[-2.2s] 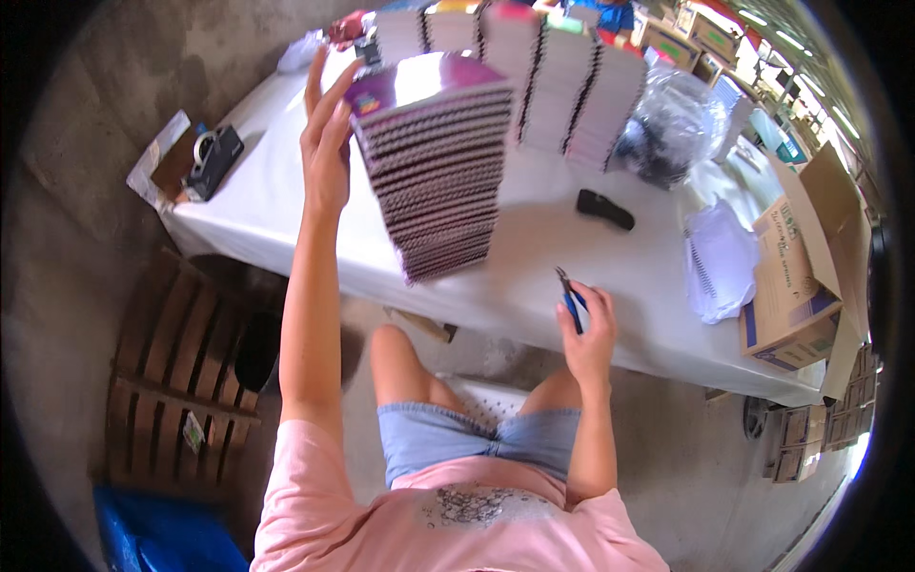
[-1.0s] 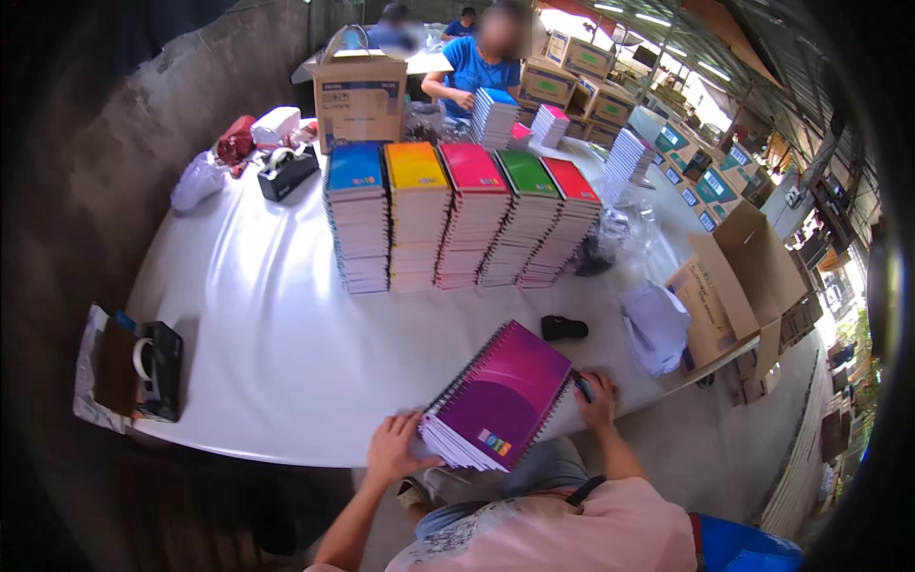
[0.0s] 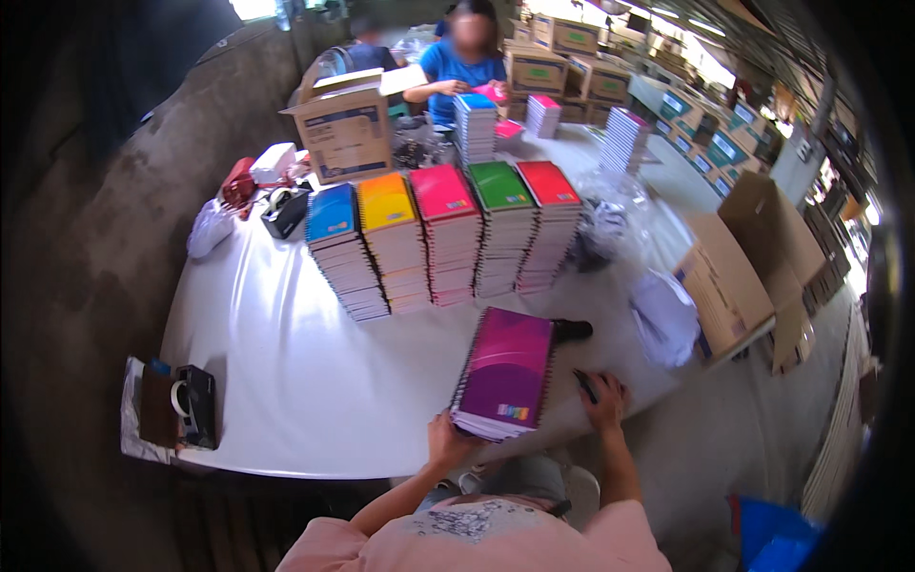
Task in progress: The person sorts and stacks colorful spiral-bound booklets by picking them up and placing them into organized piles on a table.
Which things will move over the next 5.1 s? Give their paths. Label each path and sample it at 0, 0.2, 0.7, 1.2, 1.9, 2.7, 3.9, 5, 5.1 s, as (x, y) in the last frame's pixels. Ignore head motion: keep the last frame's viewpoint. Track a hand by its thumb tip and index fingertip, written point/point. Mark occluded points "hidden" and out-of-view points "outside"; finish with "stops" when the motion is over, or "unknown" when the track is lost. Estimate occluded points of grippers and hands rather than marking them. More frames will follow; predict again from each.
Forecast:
tall stack of purple notebooks: (503, 375) (521, 341) (563, 297) stops
blue-handled pliers: (586, 385) (585, 386) (583, 385) (583, 367) (583, 367) (583, 367) (586, 368) (661, 382) (643, 382)
small black sleeve: (572, 330) (572, 330) (572, 330) (572, 330) (572, 330) (572, 330) hidden (680, 366) (661, 369)
bundle of crumpled white paper: (665, 317) (665, 317) (665, 317) (665, 317) (632, 321) (671, 295) (382, 406) (316, 389) (306, 393)
purple spiral notebook: (506, 368) (529, 325) (578, 272) stops
left hand: (486, 441)/(462, 413) (502, 414)/(472, 382) (538, 376)/(508, 348) (512, 398)/(473, 384) (626, 316)/(599, 316) (678, 342)/(639, 295) (345, 446)/(329, 397) (287, 440)/(272, 409) (277, 441)/(264, 410)
right hand: (583, 394)/(591, 374) (582, 394)/(589, 375) (583, 396)/(591, 377) (631, 353)/(641, 327) (680, 333)/(687, 323) (655, 333)/(638, 327) (591, 386)/(587, 352) (703, 352)/(694, 324) (690, 349)/(678, 323)

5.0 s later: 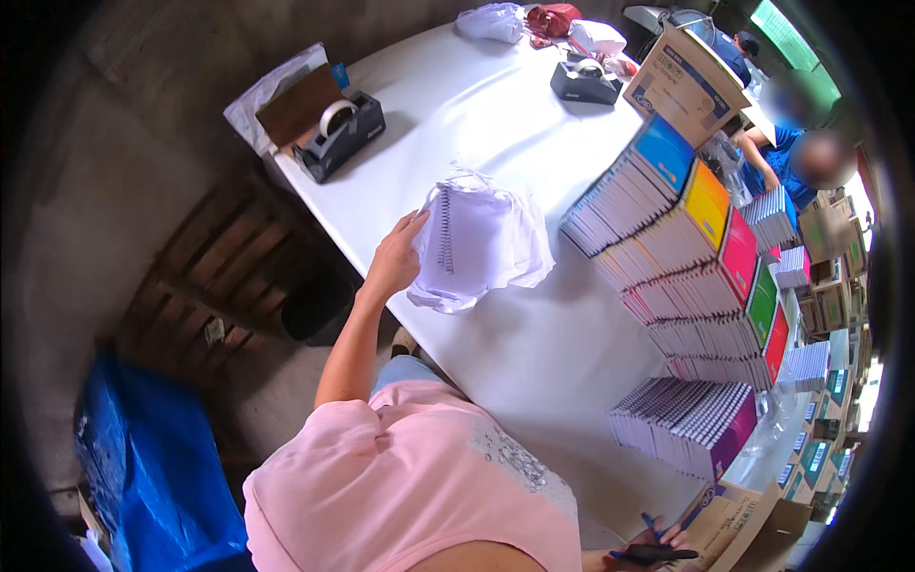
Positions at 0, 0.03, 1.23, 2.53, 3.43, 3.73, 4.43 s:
tall stack of purple notebooks: (686, 426) (686, 426) (686, 426) (686, 426) (667, 375) (663, 387) (663, 376)
small black sleeve: (663, 553) (665, 545) (435, 81) hidden hidden hidden hidden
bundle of crumpled white paper: (479, 240) (466, 233) (456, 121) (435, 94) stops
purple spiral notebook: (735, 435) (735, 435) (735, 435) (735, 435) (701, 384) (701, 400) (716, 384)
left hand: (406, 249)/(425, 213) (396, 240)/(416, 205) (426, 86)/(428, 87) (538, 425)/(570, 418) (580, 403)/(596, 367) (588, 405)/(591, 384) (587, 395)/(587, 372)
right hand: (674, 561)/(693, 540) (679, 553)/(696, 531) (504, 140)/(515, 130) unknown

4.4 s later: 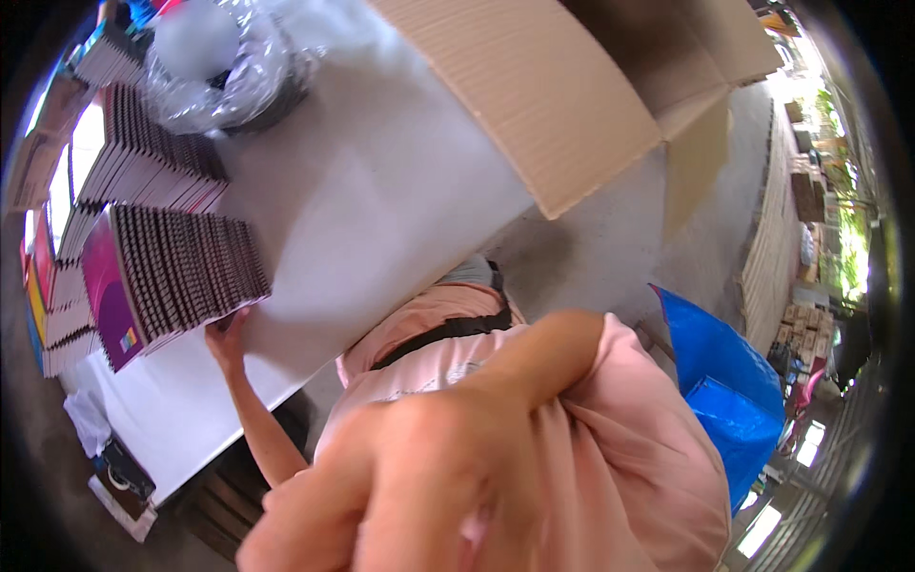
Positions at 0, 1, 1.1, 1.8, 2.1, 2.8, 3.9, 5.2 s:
tall stack of purple notebooks: (169, 279) (196, 271) (205, 269) (248, 93) (220, 79) (214, 63) stops
clear plastic bag of scraps: (226, 64) (242, 70) (267, 77) (421, 197) (426, 208) (437, 208) (498, 211) (406, 213)
open empty cardboard box: (600, 86) (600, 86) (600, 86) (600, 86) (600, 86) (600, 86) (685, 10) (670, 19)
purple spiral notebook: (109, 290) (174, 277) (184, 273) (231, 68) (194, 48) (184, 24) stops
left hand: (243, 309)/(227, 302) (277, 310)/(253, 286) (282, 309)/(258, 286) (322, 177)/(279, 162) (289, 151)/(252, 150) (285, 154)/(243, 156) (690, 62)/(699, 31) (432, 299)/(366, 166)
right hand: outside (329, 72)/(329, 67) (359, 81)/(358, 75) (493, 278)/(513, 274) (508, 280)/(522, 280) (507, 280)/(524, 280) (502, 280)/(509, 276) (462, 230)/(492, 226)

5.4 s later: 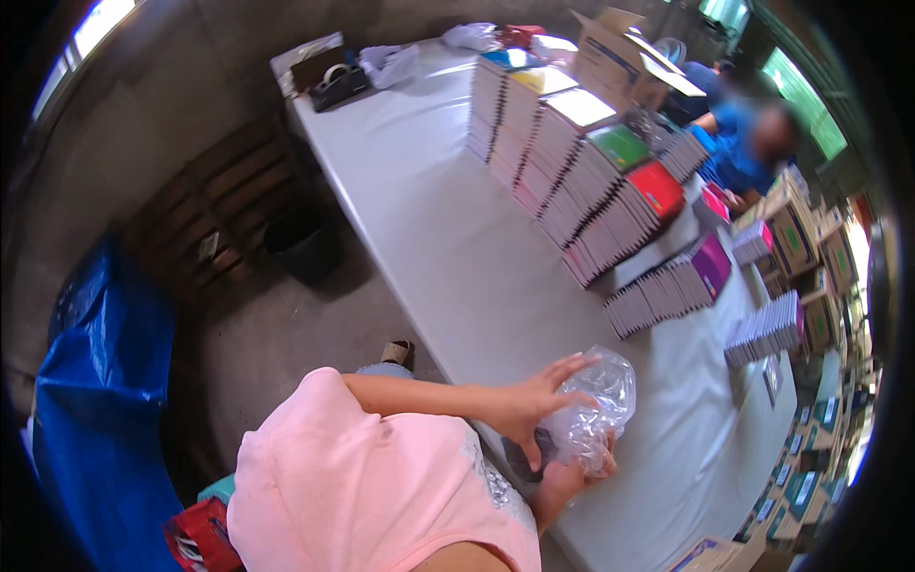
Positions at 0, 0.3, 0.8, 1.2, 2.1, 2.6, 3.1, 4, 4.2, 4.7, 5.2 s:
clear plastic bag of scraps: (583, 412) (490, 308) (366, 90) (357, 85) (349, 79) stops
blue spiral notebook: (509, 59) (509, 59) (509, 59) (509, 59) (508, 66) (437, 92) (457, 122) hidden hidden hidden hidden
yellow spiral notebooks: (543, 80) (543, 80) (543, 80) (543, 80) (543, 80) (543, 80) (553, 79) (456, 132) (460, 127) (453, 112) (466, 120)
pink spiral notebooks: (580, 109) (580, 109) (580, 109) (580, 109) (580, 109) (580, 109) (580, 109) (568, 115) (556, 80) (469, 132) (482, 144)
left hand: (535, 462)/(595, 407) (479, 324)/(480, 305) (350, 91)/(349, 87) (347, 101)/(344, 50) (431, 101)/(454, 111) (431, 68)/(462, 72) (454, 91)/(480, 110) (444, 122)/(468, 129) (452, 106)/(476, 121) (447, 125)/(480, 130) (466, 134)/(495, 141)
right hand: (581, 440)/(578, 446) (456, 343)/(471, 334) (426, 253)/(444, 209) (461, 252)/(479, 224) (488, 83)/(494, 71) (510, 100)/(541, 68) (543, 91)/(560, 85) (569, 143)/(575, 107) (551, 99)/(567, 76) (577, 174)/(606, 130) (621, 155)/(640, 141)

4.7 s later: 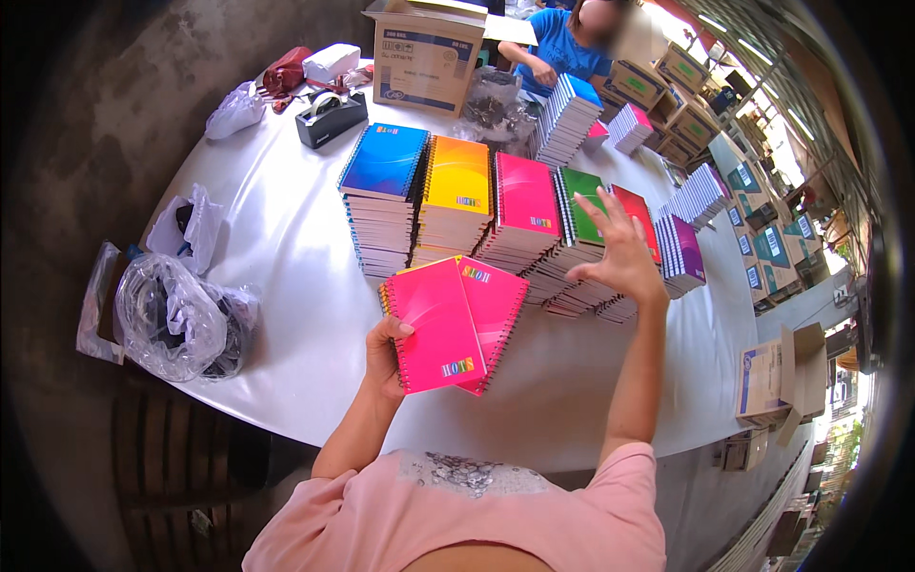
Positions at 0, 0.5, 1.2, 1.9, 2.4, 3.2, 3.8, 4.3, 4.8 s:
yellow spiral notebooks: (385, 297) (412, 297) hidden hidden hidden hidden hidden hidden hidden
pink spiral notebooks: (446, 323) (473, 326) (470, 391) (488, 396) (513, 392) hidden hidden hidden hidden
green spiral notebooks: (582, 203) (593, 186) (494, 330) (515, 330) (516, 327) (516, 302) (510, 347) hidden hidden
red spiral notebooks: (639, 219) (638, 221) (636, 223) (630, 234) (609, 309) (555, 356) (514, 413) hidden hidden
purple spiral notebook: (688, 247) (688, 247) (688, 247) (688, 247) (688, 247) (685, 252) (542, 404) (537, 403) (542, 410)
left hand: (405, 328)/(435, 294) (440, 323)/(464, 297) (456, 339)/(489, 315) (484, 337)/(511, 311) (493, 333)/(517, 311) (507, 345)/(532, 325) (508, 393)/(533, 370) (543, 409)/(505, 341) (539, 403)/(523, 340)
right hand: (571, 271)/(578, 203) (608, 226)/(615, 194) (626, 269)/(634, 223) (628, 260)/(633, 233) (610, 327)/(610, 297) (675, 284)/(685, 257) (602, 368)/(612, 327) (536, 414)/(570, 355) (537, 423)/(570, 365)

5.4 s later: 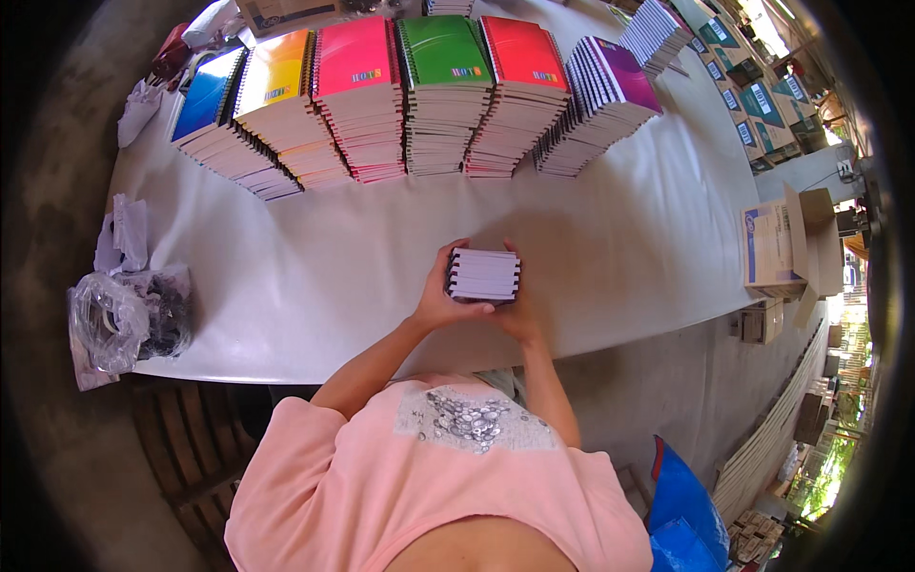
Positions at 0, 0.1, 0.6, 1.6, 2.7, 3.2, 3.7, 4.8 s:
purple spiral notebook: (482, 297) (479, 302) (479, 292) (626, 161) stops
blue spiral notebook: (207, 94) (207, 94) (207, 94) (207, 94) (207, 94) (171, 122) (210, 268) (222, 193)
yellow spiral notebooks: (273, 71) (273, 71) (273, 71) (273, 71) (273, 71) (273, 71) (293, 64) (248, 245)
left hand: (489, 310)/(462, 238) (484, 313)/(463, 244) (485, 304)/(462, 247) (679, 452)/(725, 446) outside (149, 367)/(172, 351) (181, 291)/(217, 217) (224, 263)/(243, 211)
right hand: (473, 309)/(506, 247) (477, 312)/(507, 254) (482, 303)/(498, 260) (638, 164)/(627, 165) (394, 100)/(382, 49) (195, 167)/(173, 156) (302, 108)/(283, 66) (384, 104)/(362, 47)

